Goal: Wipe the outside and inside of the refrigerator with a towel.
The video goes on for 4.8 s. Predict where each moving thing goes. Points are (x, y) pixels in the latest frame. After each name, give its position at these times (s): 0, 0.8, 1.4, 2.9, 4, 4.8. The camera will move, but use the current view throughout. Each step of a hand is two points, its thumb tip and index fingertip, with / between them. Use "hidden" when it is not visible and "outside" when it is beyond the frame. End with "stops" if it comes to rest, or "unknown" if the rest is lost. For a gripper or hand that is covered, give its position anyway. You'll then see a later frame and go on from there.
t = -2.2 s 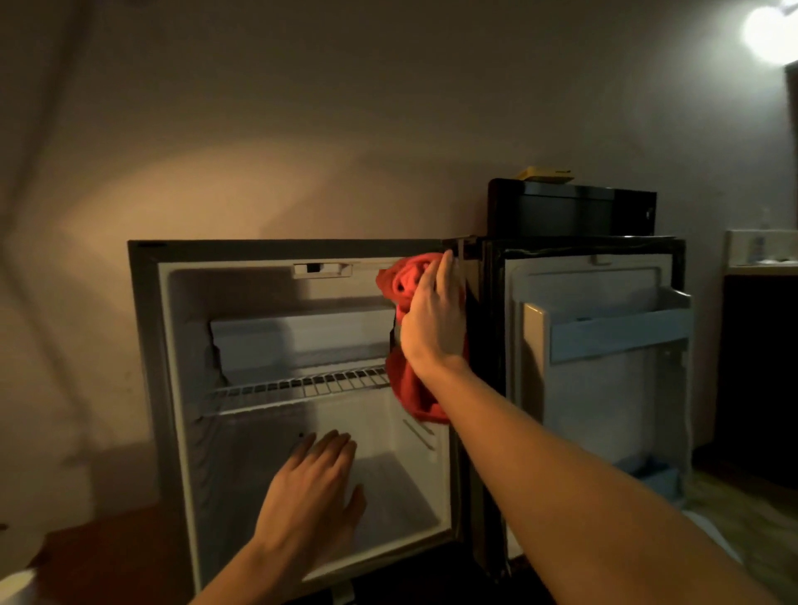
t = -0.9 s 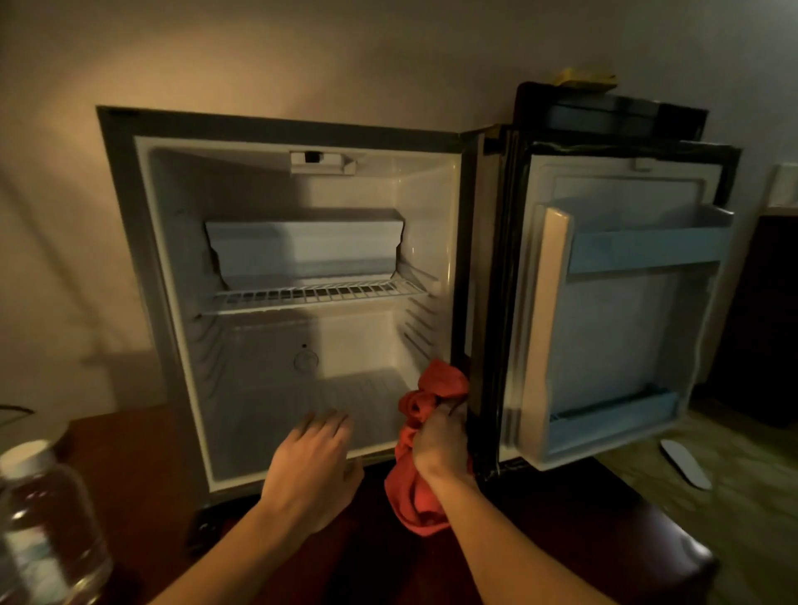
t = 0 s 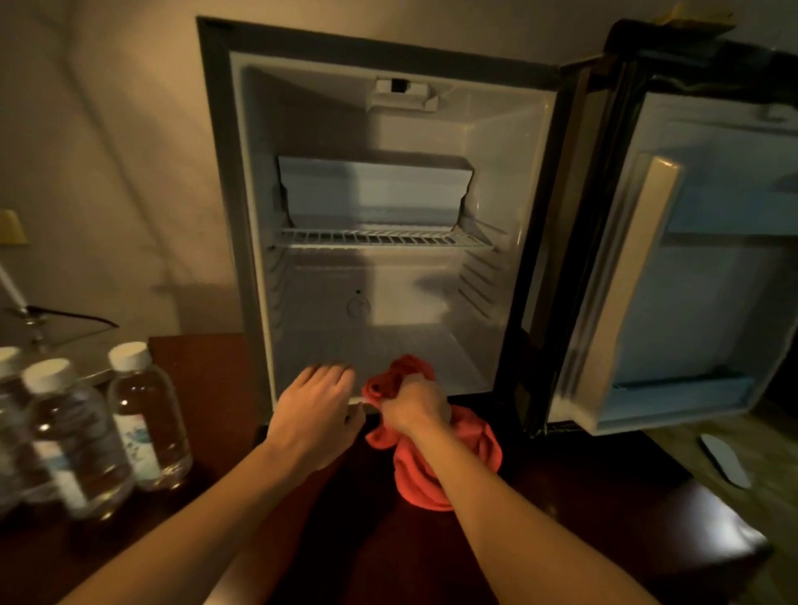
red towel: (436, 439) (387, 430) (476, 423) (520, 450) (585, 272) (554, 422)
left hand: (357, 412)/(348, 390) (273, 432)/(271, 383) (293, 443)/(294, 389) (453, 413)/(438, 376) (526, 330)/(513, 273) (526, 346)/(515, 291)
right hand: (378, 403)/(399, 398) (335, 444)/(318, 430) (436, 422)/(425, 400) (509, 423)/(497, 383) (591, 226)/(600, 190) (548, 386)/(554, 324)

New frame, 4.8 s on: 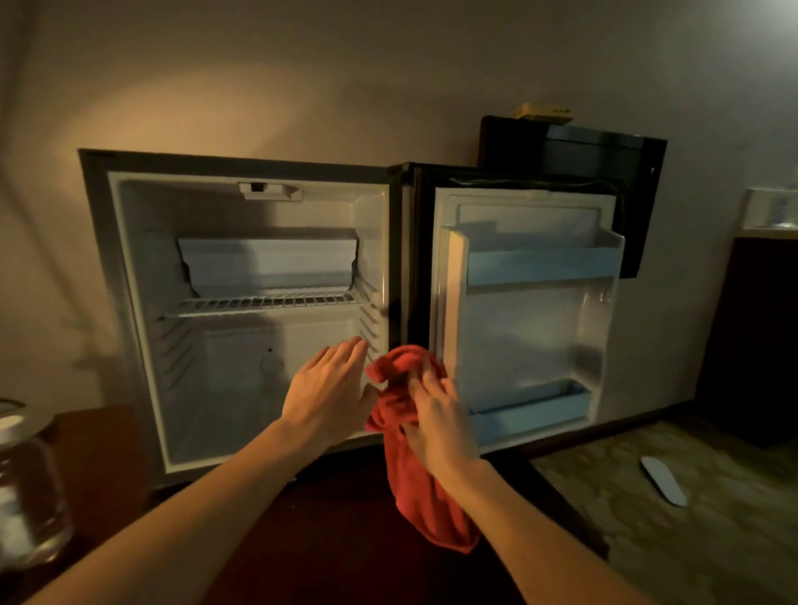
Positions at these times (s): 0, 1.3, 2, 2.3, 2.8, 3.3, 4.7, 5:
red towel: (411, 452) (551, 352) (499, 232) (545, 245) (549, 237) (610, 259) (665, 263) (705, 267)
refrigerator door: (524, 312) (506, 332) (498, 347) (497, 342) (509, 351) (508, 349) (490, 349) (485, 343)
left hand: (373, 386)/(365, 341) (482, 298)/(480, 251) (476, 282)/(484, 234) (481, 279)/(481, 241) (469, 280)/(475, 242) (539, 270)/(535, 246) (559, 259)/(567, 261) (563, 255)/(571, 249)
right hand: (406, 420)/(409, 365) (541, 309)/(546, 268) (482, 190)/(459, 177) (525, 207)/(508, 175) (530, 190)/(509, 169) (622, 233)/(594, 191) (672, 230)/(653, 177) (685, 229)/(688, 191)

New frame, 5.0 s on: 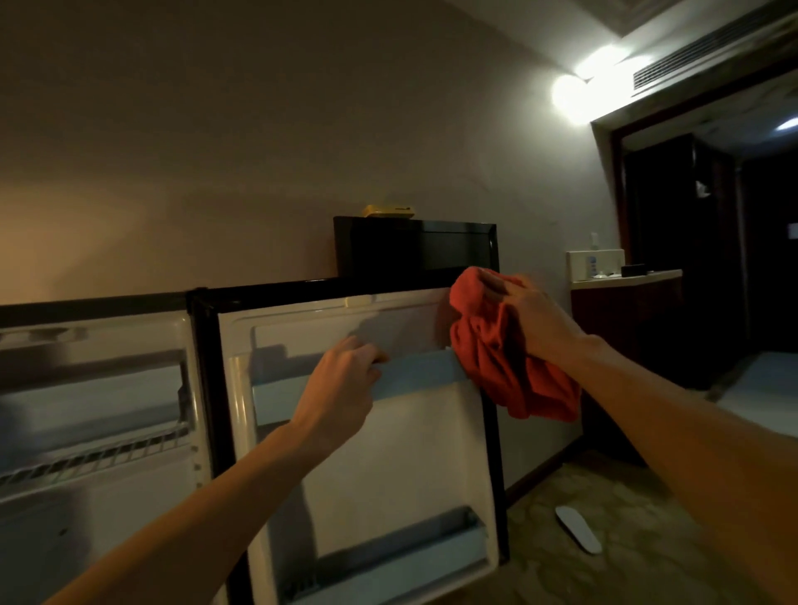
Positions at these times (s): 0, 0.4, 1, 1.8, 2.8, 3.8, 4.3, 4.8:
red towel: (505, 352) (531, 448) (530, 487) (536, 603) outside (424, 603) outside outside
refrigerator door: (364, 443) (367, 454) (368, 469) (362, 469) (359, 459) (327, 453) (316, 448) (325, 456)
left hand: (374, 364)/(384, 356) (370, 373)/(382, 362) (368, 380)/(380, 369) (367, 386)/(377, 370) (365, 398)/(381, 361) (280, 537)/(285, 546) (292, 527)/(293, 538) (274, 551)/(281, 556)
right hand: (480, 320)/(477, 286) (502, 414)/(476, 398) (512, 452)/(494, 405) (525, 560)/(511, 497) outside/(505, 577) outside/(406, 603) outside outside

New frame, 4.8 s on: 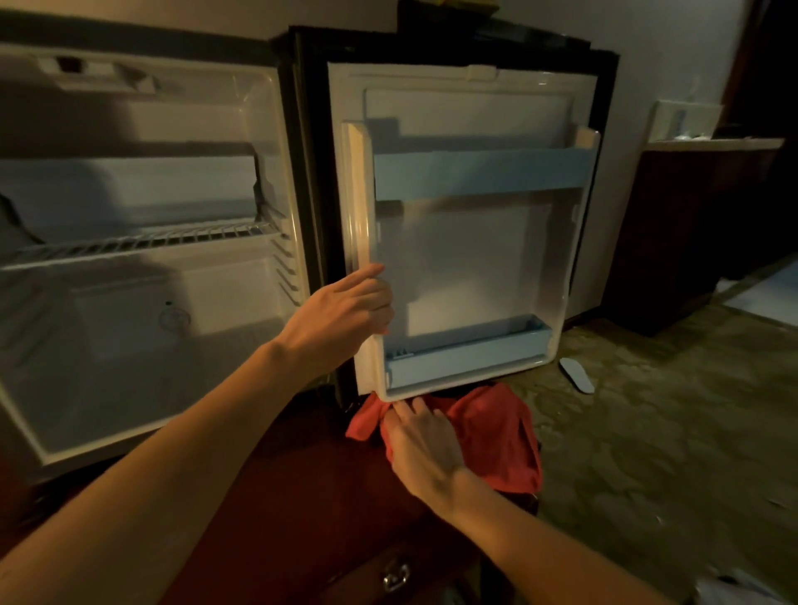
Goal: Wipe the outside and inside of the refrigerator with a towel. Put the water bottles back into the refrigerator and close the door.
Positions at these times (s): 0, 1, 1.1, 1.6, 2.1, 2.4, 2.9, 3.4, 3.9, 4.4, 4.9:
red towel: (476, 437) (541, 451) (551, 447) (565, 445) (338, 516) (4, 547) outside outside outside stops
refrigerator door: (459, 227) (457, 233) (458, 234) (464, 236) (350, 318) stops
left hand: (379, 321)/(384, 326) (360, 329)/(380, 328) (363, 329)/(380, 329) (364, 341)/(386, 327) (210, 498)/(211, 421) outside outside outside unknown
right hand: (397, 450)/(389, 429) (531, 410)/(522, 391) (545, 414)/(535, 384) (577, 403)/(571, 372) (288, 443)/(259, 402) outside outside outside outside outside outside

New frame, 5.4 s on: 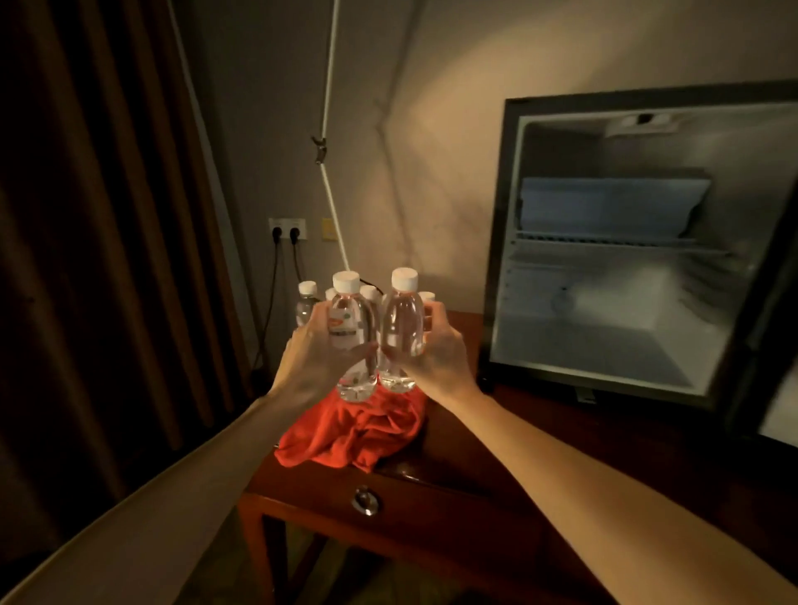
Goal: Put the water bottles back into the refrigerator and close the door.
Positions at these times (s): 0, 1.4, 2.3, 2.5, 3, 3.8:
water bottle with orange-marked label: (352, 337) (544, 293) (540, 286) stops
clear water bottle with white cap: (403, 329) (574, 296) (571, 289) stops
water bottle with blue-white label: (428, 312) (428, 312) (428, 312) (428, 312) (428, 312) (436, 343)
left hand: (381, 345)/(346, 308) (565, 297)/(539, 276) (547, 339)/(524, 324) (500, 359)/(480, 337) (397, 363)/(376, 349) (416, 362)/(398, 345)
right hand: (372, 348)/(409, 313) (558, 299)/(578, 285) (536, 338)/(552, 318) (502, 365)/(519, 333) (425, 372)/(437, 337) (418, 367)/(437, 340)

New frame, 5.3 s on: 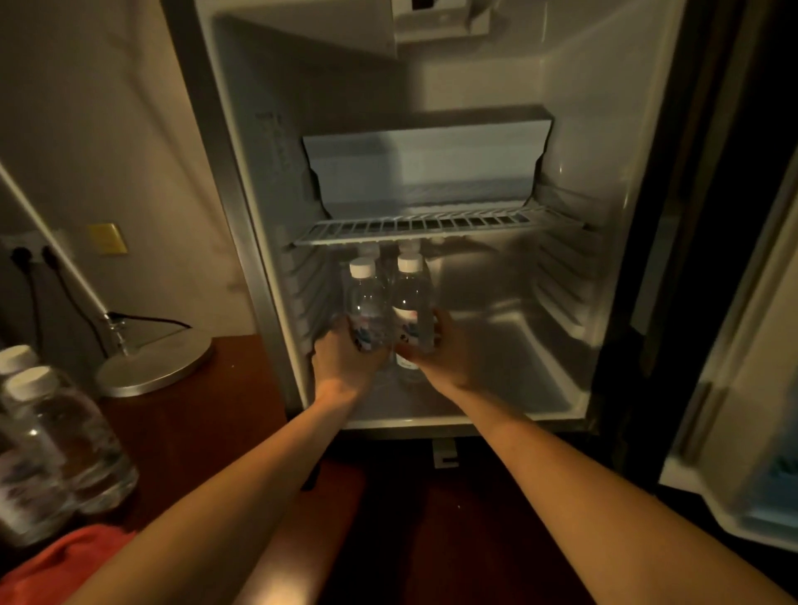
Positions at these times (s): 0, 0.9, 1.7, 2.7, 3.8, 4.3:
water bottle with blue-white label: (22, 486) (22, 486) outside (106, 453) (461, 308) (465, 292)
clear water bottle with white cap: (75, 439) (75, 439) (62, 442) (209, 423) (506, 305) (508, 290)
left hand: (392, 340)/(367, 330) (253, 466)/(223, 415) (7, 520)/outside (133, 514)/(77, 474) (485, 337)/(450, 302) (478, 318)/(457, 316)
right hand: (384, 340)/(412, 320) (303, 456)/(343, 386) (43, 509)/(91, 434) (176, 492)/(218, 434) (484, 331)/(501, 309) (486, 317)/(510, 296)

